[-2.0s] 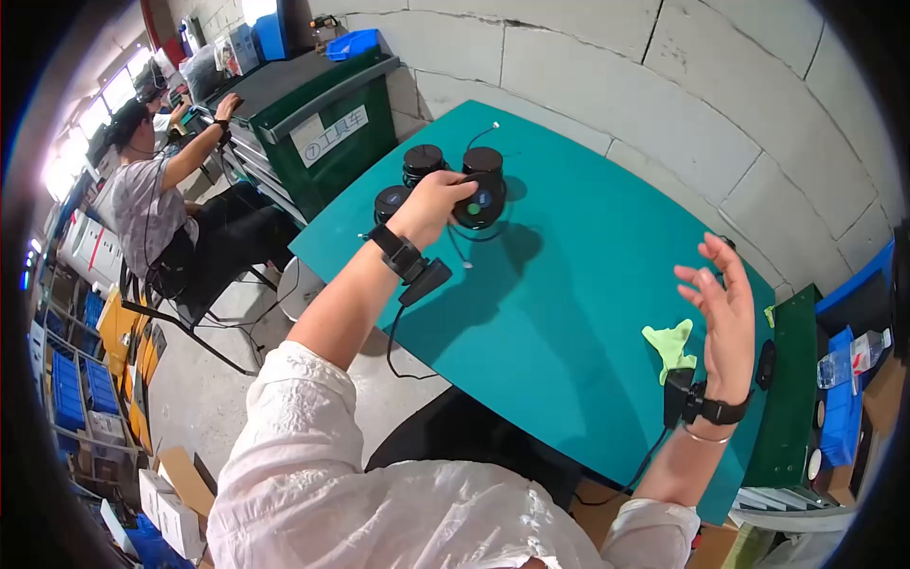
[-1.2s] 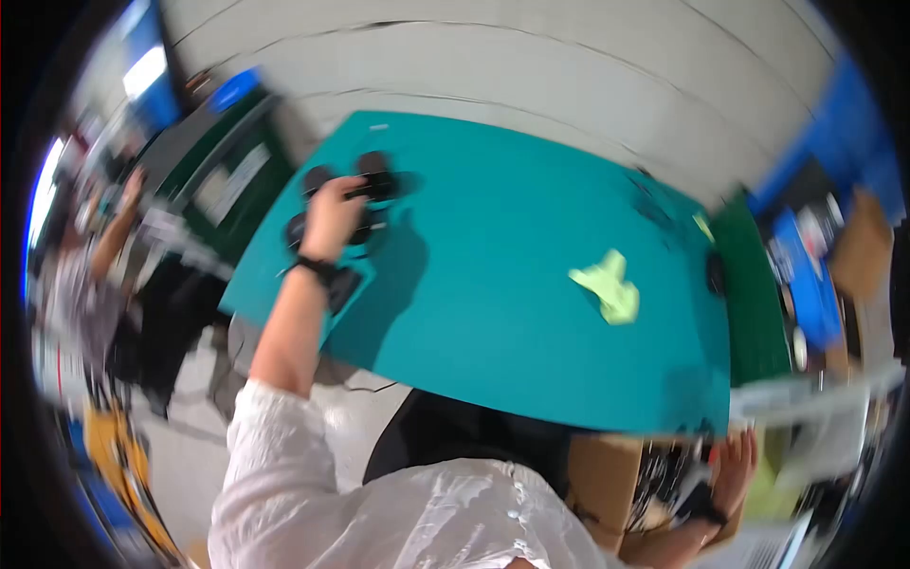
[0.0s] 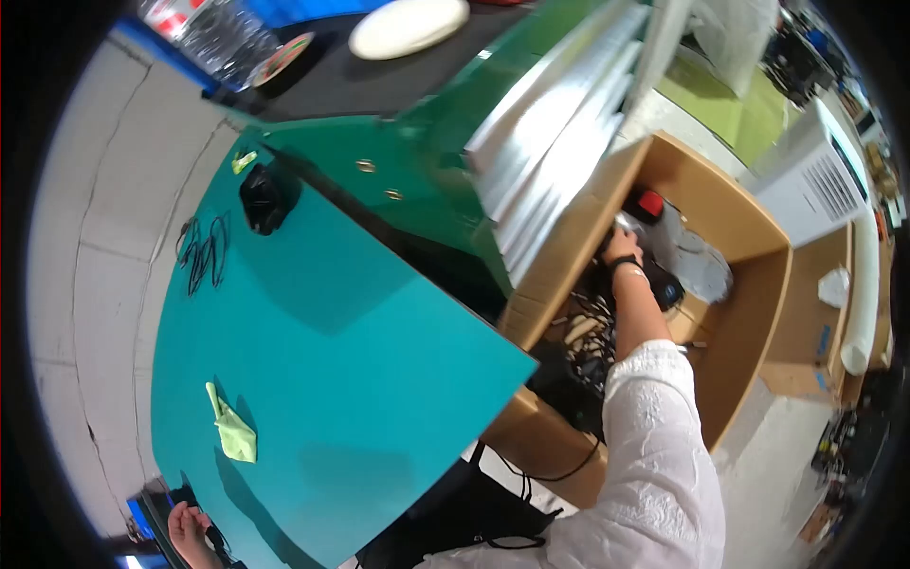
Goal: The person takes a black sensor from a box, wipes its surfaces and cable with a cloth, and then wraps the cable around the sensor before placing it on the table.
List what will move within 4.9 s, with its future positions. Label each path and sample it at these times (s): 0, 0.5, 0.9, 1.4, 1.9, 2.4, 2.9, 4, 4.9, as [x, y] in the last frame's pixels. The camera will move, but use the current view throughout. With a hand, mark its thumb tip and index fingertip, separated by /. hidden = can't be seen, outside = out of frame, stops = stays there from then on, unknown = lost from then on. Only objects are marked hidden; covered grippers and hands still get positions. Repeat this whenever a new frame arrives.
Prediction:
black round sensor with cable: hidden [648, 249] [821, 413] [107, 503] [180, 486] [173, 473] [167, 489] [172, 487] [164, 477]
light green cloth: [233, 430] [233, 430] [233, 430] [233, 430] [233, 430] [232, 429] [170, 450] [162, 475] [224, 463]
left hand: [179, 508]/[179, 500] [176, 522]/[176, 513] [164, 533]/[165, 523] [125, 517]/[125, 508] [166, 483]/[170, 460] [161, 481]/[167, 455] [161, 501]/[157, 467] [189, 487]/[166, 456] [156, 489]/[160, 467]
right hand: [611, 241]/[616, 227] [642, 265]/[652, 233] [774, 437]/[863, 369] unknown

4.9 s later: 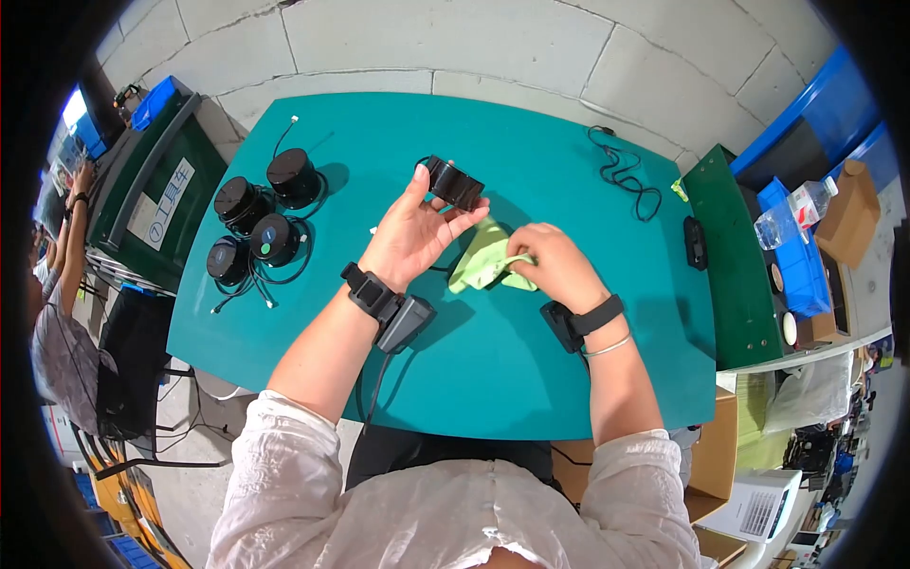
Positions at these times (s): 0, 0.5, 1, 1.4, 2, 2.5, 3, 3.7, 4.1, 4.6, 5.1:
black round sensor with cable: [454, 184] [464, 193] [495, 225] [477, 205] [477, 229] [490, 235] [519, 251] [506, 245] [522, 234] [517, 237] [489, 229]
light green cloth: [488, 260] [563, 222] [531, 230] [530, 236] [494, 216] [507, 255] [547, 244] [499, 244] [532, 232] [537, 240] [509, 231]
left hand: [415, 164]/[455, 172] [428, 172]/[466, 177] [469, 206]/[508, 200] [455, 194]/[484, 176] [509, 261]/[495, 197] [511, 276]/[522, 181] [506, 284]/[538, 219] [486, 215]/[511, 227] [526, 276]/[525, 193] [507, 280]/[525, 198] [513, 253]/[500, 186]
right hand: [514, 267]/[511, 246] [590, 204]/[574, 191] [546, 209]/[526, 191] [549, 216]/[536, 207] [504, 244]/[501, 220] [516, 225]/[519, 209] [544, 221]/[515, 216] [490, 275]/[512, 209] [557, 209]/[541, 201] [563, 209]/[529, 198] [529, 244]/[530, 181]

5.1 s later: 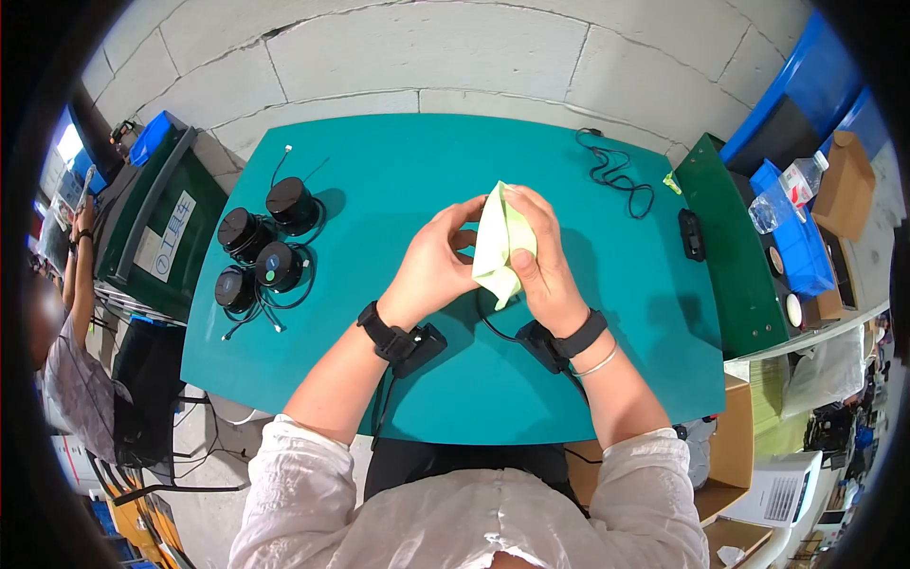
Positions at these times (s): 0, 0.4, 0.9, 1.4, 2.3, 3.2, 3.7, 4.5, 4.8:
black round sensor with cable: [478, 242] [447, 187] [462, 197] [520, 262] [477, 207] [466, 203] [466, 204] [511, 248] [492, 237]
light green cloth: [500, 242] [498, 247] [474, 223] [528, 214] [495, 231] [523, 205] [496, 234] [532, 221] [504, 224]
left hand: [503, 263]/[487, 199] [410, 187]/[457, 189] [464, 217]/[475, 209] [506, 300]/[529, 229] [473, 218]/[478, 195] [426, 191]/[476, 192] [422, 199]/[473, 197] [501, 293]/[507, 208] [499, 268]/[481, 195]
right hand: [515, 254]/[512, 193] [510, 245]/[503, 220] [482, 272]/[458, 227] [543, 220]/[521, 210] [526, 251]/[505, 211] [540, 235]/[535, 217] [515, 258]/[505, 228] [533, 223]/[511, 212] [506, 249]/[502, 208]

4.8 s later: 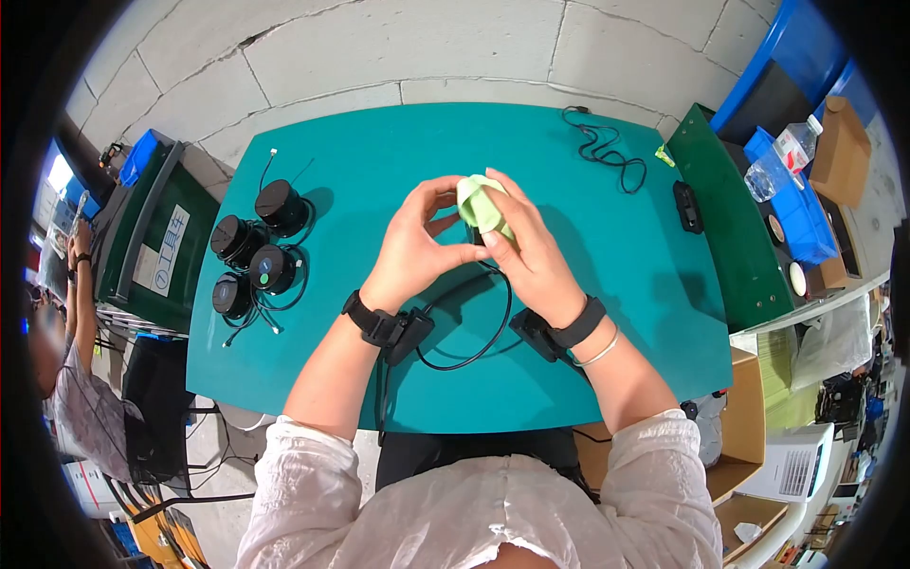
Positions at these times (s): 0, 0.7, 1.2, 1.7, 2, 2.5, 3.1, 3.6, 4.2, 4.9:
black round sensor with cable: [478, 220] [456, 198] [461, 198] [459, 200] [470, 222] [482, 211] [423, 178] [429, 177] [479, 232] [450, 185]
light green cloth: [482, 205] [535, 197] [491, 201] [527, 187] [479, 207] [511, 247] [543, 227] [561, 219] stops
left hand: [486, 251]/[463, 179] [397, 183]/[460, 182] [447, 206]/[449, 173] [462, 233]/[444, 172] [484, 255]/[466, 181] [484, 257]/[466, 169] [399, 188]/[418, 164] [443, 217]/[410, 150] [475, 265]/[478, 188] [425, 192]/[441, 168]
right hand: [491, 231]/[484, 190] [550, 203]/[538, 180] [515, 205]/[495, 182] [541, 195]/[535, 179] [496, 221]/[491, 194] [505, 218]/[479, 229] [556, 194]/[555, 183] [480, 246]/[458, 254] [510, 231]/[513, 223] [493, 230]/[491, 190]

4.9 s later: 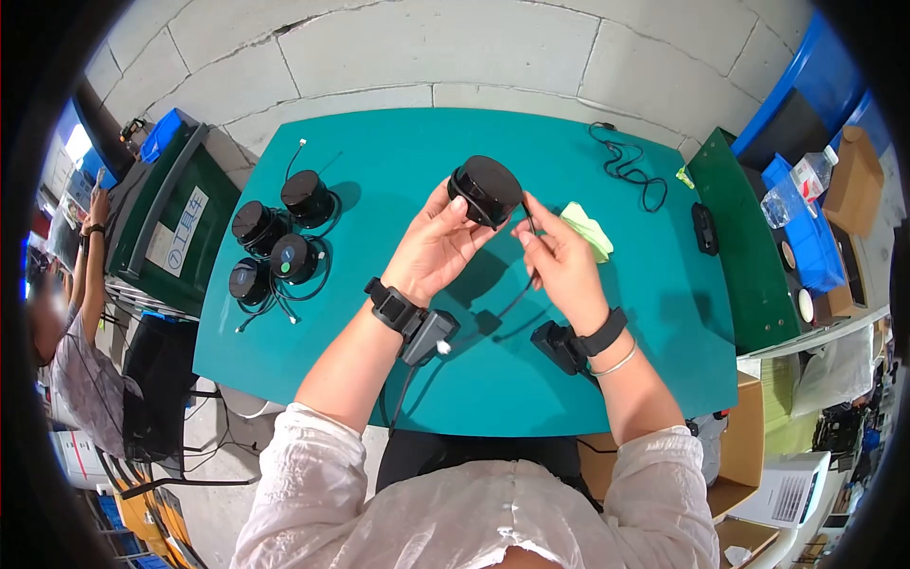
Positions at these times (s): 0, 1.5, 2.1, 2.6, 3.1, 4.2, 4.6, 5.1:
black round sensor with cable: [485, 191] [499, 236] [498, 216] [501, 218] [501, 217] [518, 241] [506, 224] [473, 198]
light green cloth: [587, 232] [587, 232] [587, 232] [587, 232] [587, 232] [520, 207] [539, 222] [508, 203]
left hand: [461, 195]/[476, 173] [456, 193]/[536, 219] [469, 198]/[499, 180] [474, 229]/[499, 176] [493, 251]/[504, 187] [480, 209]/[531, 204] [501, 220]/[489, 195] [471, 202]/[477, 191]
right hand: [522, 238]/[523, 198] [541, 223]/[541, 216] [524, 230]/[521, 192] [517, 244]/[525, 186] [506, 253]/[526, 191] [509, 256]/[510, 197] [546, 225]/[539, 190] [517, 255]/[498, 231]

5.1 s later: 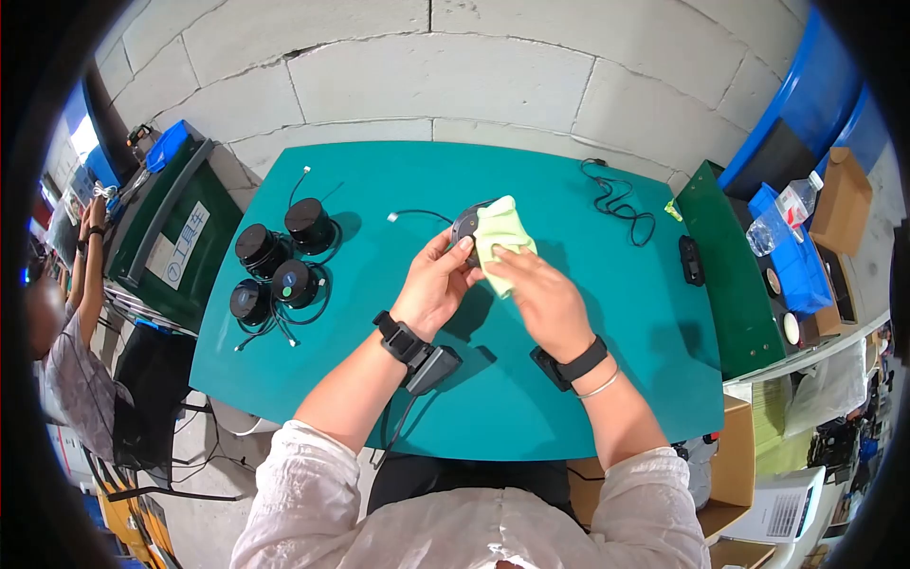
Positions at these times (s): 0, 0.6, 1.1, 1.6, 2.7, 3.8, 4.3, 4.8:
black round sensor with cable: [469, 235] [516, 267] [508, 264] [485, 271] [494, 258] [502, 263] [503, 261] [487, 249]
light green cloth: [502, 242] [515, 300] [534, 256] [495, 248] [545, 233] [554, 275] stops
left hand: [467, 239]/[473, 228] [485, 288]/[507, 257] [497, 259]/[503, 250] [495, 282]/[497, 246] [491, 266]/[480, 255] [497, 279]/[489, 236] [494, 274]/[477, 234] [484, 253]/[478, 215]
right hand: [509, 290]/[492, 268] [542, 251]/[520, 243] [519, 266]/[524, 234] [497, 292]/[477, 276] [539, 260]/[558, 220] [508, 289]/[522, 235] [551, 255]/[557, 232] [553, 254]/[539, 231]

